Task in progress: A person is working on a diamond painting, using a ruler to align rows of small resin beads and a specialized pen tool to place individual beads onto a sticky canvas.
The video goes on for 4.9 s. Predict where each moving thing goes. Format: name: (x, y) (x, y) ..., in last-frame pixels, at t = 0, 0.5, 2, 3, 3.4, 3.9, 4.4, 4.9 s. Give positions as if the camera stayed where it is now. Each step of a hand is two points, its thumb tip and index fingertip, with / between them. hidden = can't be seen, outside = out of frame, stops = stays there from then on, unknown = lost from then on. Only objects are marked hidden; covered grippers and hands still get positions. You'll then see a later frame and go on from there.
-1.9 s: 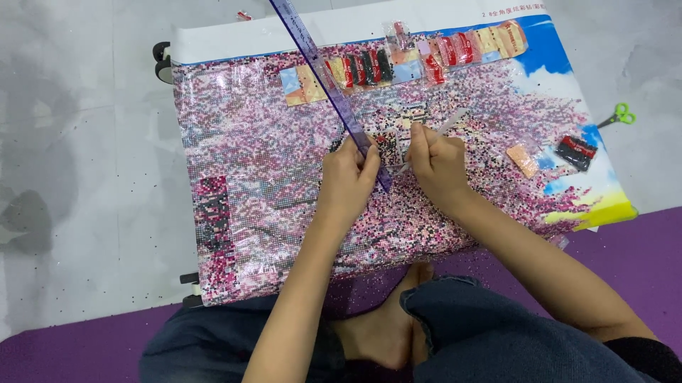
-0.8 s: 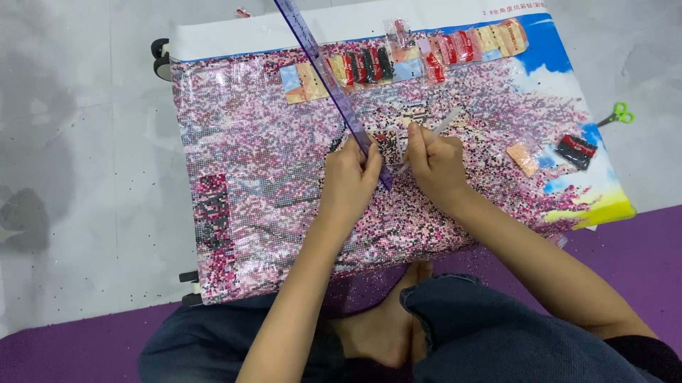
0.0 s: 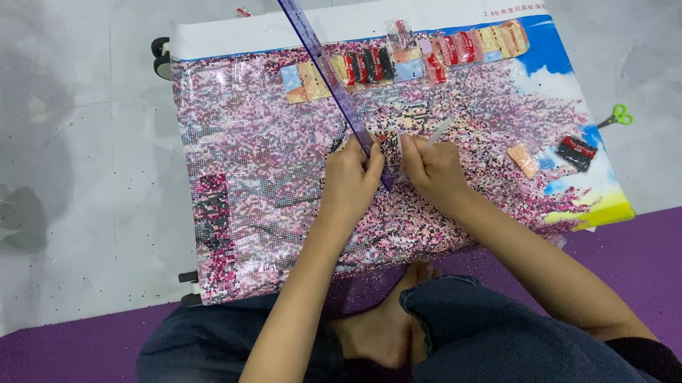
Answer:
translucent purple ruler: (324, 72) (325, 73) (183, 93) (192, 83) (206, 70) (215, 64) (215, 68) (237, 72)
thin translucent white pen tool: (423, 149) (422, 149) hidden (410, 120) (418, 116) (407, 126) stops
left hand: (372, 146)/(377, 151) (373, 147)/(378, 150) (328, 124)/(333, 121) (329, 128)/(337, 123) (331, 128)/(338, 127) (336, 128)/(342, 125) (334, 128)/(340, 126) (336, 130)/(345, 131)
right hand: (403, 138)/(407, 172) (401, 138)/(407, 169) (430, 75)/(405, 109) (391, 101)/(396, 134) (399, 100)/(398, 135) (379, 112)/(390, 141) (378, 113)/(390, 142) (390, 106)/(396, 140)

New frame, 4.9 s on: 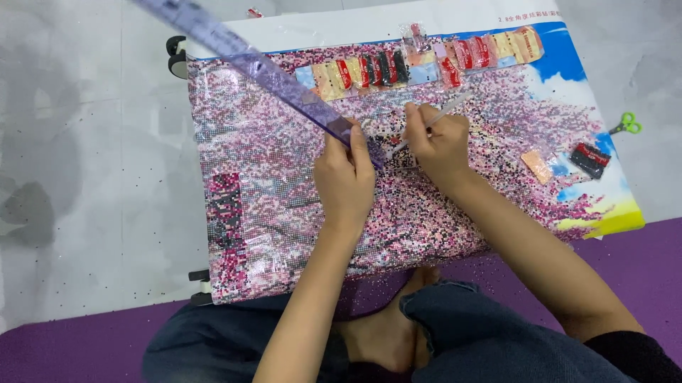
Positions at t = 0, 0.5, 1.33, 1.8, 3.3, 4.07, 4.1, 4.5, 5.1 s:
translucent purple ruler: (256, 67) (225, 64) (354, 71) (372, 75) (361, 100) (403, 98) (403, 98) (399, 99) (333, 158)
thin translucent white pen tool: (427, 126) (421, 124) (453, 139) (439, 147) (459, 148) (466, 149) (466, 149) (470, 149) (444, 206)
left hand: (352, 128)/(361, 129) (345, 125)/(351, 124) (393, 145)/(397, 148) (398, 148)/(399, 154) (393, 180)/(398, 194) (410, 218)/(411, 198) (410, 218)/(411, 199) (413, 218)/(413, 206) (366, 180)/(386, 190)
right hand: (406, 106)/(410, 140) (390, 113)/(406, 142) (434, 122)/(426, 162) (417, 137)/(418, 172) (452, 127)/(425, 160) (466, 128)/(433, 158) (467, 128)/(434, 158) (457, 131)/(432, 163) (505, 113)/(472, 96)

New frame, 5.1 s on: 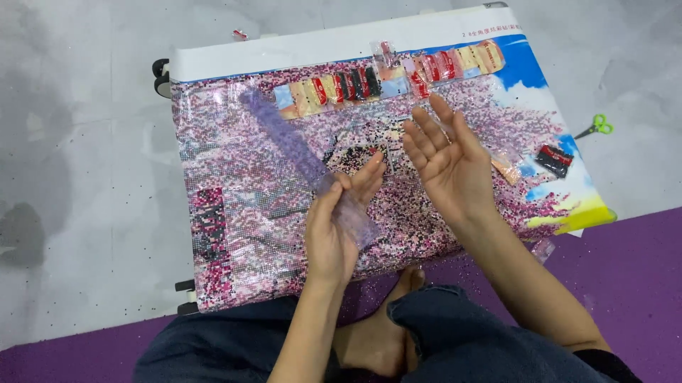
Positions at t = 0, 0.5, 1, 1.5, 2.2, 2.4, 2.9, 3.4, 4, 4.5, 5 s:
translucent purple ruler: (304, 162) (259, 170) (232, 172) (249, 170) (255, 171) (258, 171) (257, 166) (258, 168) (264, 165) (241, 177) (242, 170)
thin translucent white pen tool: (415, 204) (396, 250) (403, 235) (421, 225) (409, 233) (416, 228) (429, 228) (482, 156) (408, 119) (394, 127) (390, 131)
left hand: (336, 181)/(355, 189) (311, 193)/(316, 190) (337, 199)/(329, 196) (324, 183)/(324, 188) (324, 189)/(329, 195) (320, 189)/(330, 195) (323, 187)/(334, 192) (329, 193)/(340, 197) (314, 194)/(343, 204) (346, 201)/(335, 198) (344, 200)/(338, 197)
right hand: (464, 115)/(435, 102) (380, 245)/(360, 220) (382, 225)/(375, 199) (404, 205)/(391, 186) (391, 218)/(384, 198) (396, 213)/(384, 191) (400, 212)/(387, 188) (432, 168)/(430, 134) (378, 105)/(367, 125) (369, 112)/(384, 144) (368, 116)/(388, 149)

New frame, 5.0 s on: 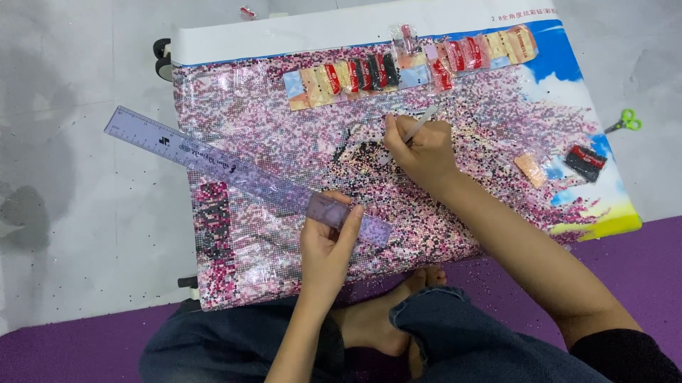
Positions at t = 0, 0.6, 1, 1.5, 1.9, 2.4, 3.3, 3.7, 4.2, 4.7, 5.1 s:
translucent purple ruler: (247, 177) (246, 175) (244, 175) (229, 160) (243, 134) (254, 130) (255, 129) (257, 129) (260, 129) (267, 138) (262, 134)
thin translucent white pen tool: (411, 133) (405, 141) (418, 124) (450, 154) (435, 169) (437, 162) (430, 165) (416, 181) (421, 183) (417, 120) (413, 125)
left hand: (359, 211)/(352, 206) (360, 212)/(352, 208) (360, 212)/(352, 208) (369, 189)/(364, 188) (368, 182)/(370, 181) stops
right hand: (387, 115)/(408, 153) (380, 124)/(402, 158) (402, 103)/(402, 142) (424, 140)/(418, 176) (416, 150)/(413, 186) (409, 153)/(413, 184) (402, 159)/(409, 184) (394, 169)/(407, 193) (396, 169)/(414, 195) (395, 105)/(402, 139) (390, 108)/(399, 144)

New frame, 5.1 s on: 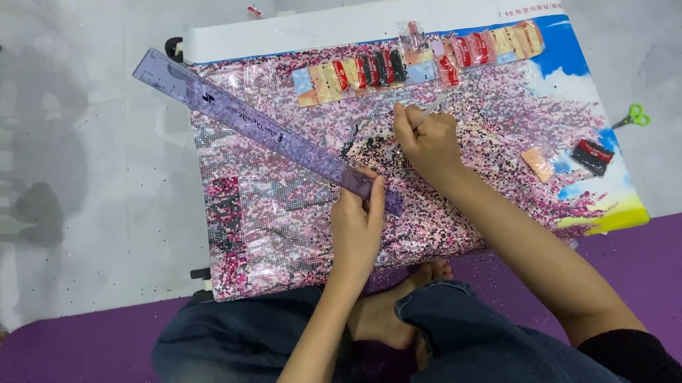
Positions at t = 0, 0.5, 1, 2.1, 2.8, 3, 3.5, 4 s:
translucent purple ruler: (269, 132) (251, 137) (256, 125) (261, 125) (266, 126) (272, 143) (245, 164) (244, 164)
thin translucent white pen tool: (418, 122) (462, 156) (435, 178) (455, 157) (439, 174) (454, 124) (421, 124) (432, 121)
right hand: (395, 105)/(403, 141) (433, 138)/(431, 175) (411, 162)/(421, 190) (429, 145)/(422, 177) (408, 159)/(418, 181) (427, 108)/(422, 135) (390, 109)/(401, 141) (412, 99)/(410, 136)

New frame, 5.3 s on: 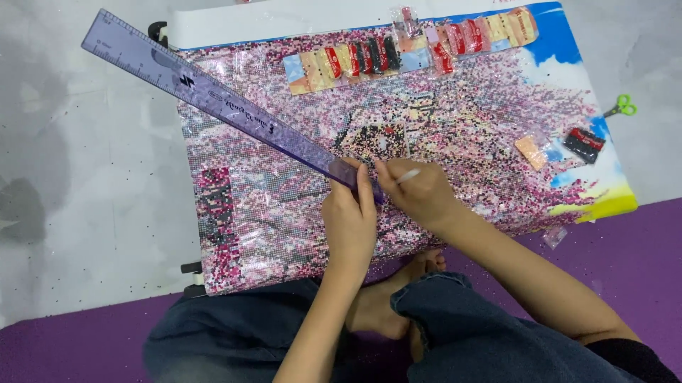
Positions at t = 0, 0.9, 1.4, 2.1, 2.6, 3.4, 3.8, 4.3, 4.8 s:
translucent purple ruler: (234, 112) (294, 107) (419, 99) (381, 92) (172, 166) (211, 149) (209, 153) (211, 156) outside
thin translucent white pen tool: (400, 181) (459, 147) (483, 143) (483, 139) (446, 212) (472, 236) (546, 211) (544, 135) (352, 59)
left hand: (358, 169)/(361, 169) (360, 189)/(382, 200) (405, 215)/(394, 192) (392, 201)/(390, 186) (361, 186)/(329, 197) (342, 178)/(332, 190) (336, 179)/(330, 190) (332, 183)/(332, 190) (297, 67)/(306, 70)
right hand: (379, 163)/(396, 184) (442, 126)/(421, 162) (473, 119)/(440, 151) (476, 116)/(444, 147) (426, 199)/(413, 177) (464, 217)/(445, 197) (502, 183)/(512, 164) (503, 104)/(505, 86) (336, 94)/(331, 57)

